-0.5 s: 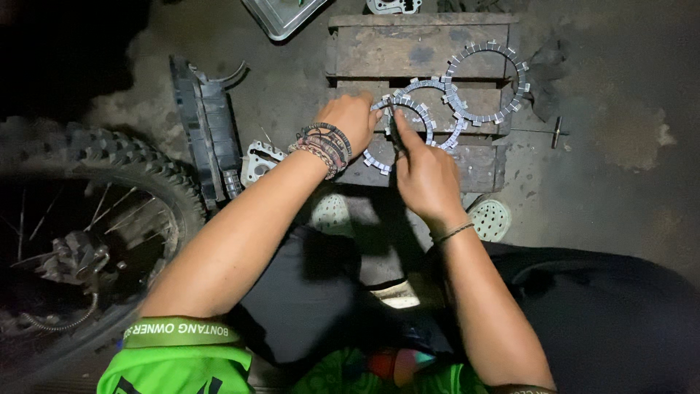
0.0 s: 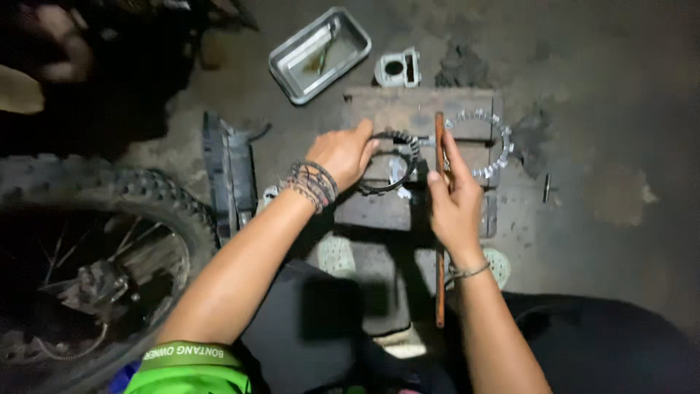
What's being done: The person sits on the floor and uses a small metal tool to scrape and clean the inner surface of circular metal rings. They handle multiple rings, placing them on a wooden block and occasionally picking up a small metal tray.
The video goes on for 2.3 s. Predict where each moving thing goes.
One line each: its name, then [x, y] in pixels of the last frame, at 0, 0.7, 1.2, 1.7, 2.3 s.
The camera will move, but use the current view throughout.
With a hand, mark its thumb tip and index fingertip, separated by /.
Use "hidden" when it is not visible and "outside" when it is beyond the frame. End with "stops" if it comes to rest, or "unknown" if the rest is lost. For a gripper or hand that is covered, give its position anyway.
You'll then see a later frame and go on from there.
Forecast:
dark clutch plate ring: [384, 162] [373, 160] [355, 180] [370, 183] [404, 102]
orange hacksaw blade: [440, 217] [448, 172] [457, 160] [428, 182] [451, 184]
left hand: [375, 145]/[364, 144] [366, 124]/[363, 139] [356, 136]/[355, 150] [378, 139]/[370, 131] [397, 142]/[393, 143]
right hand: [435, 177]/[445, 138] [446, 163]/[442, 132] [448, 158]/[444, 151] [403, 163]/[399, 166] [458, 147]/[448, 137]

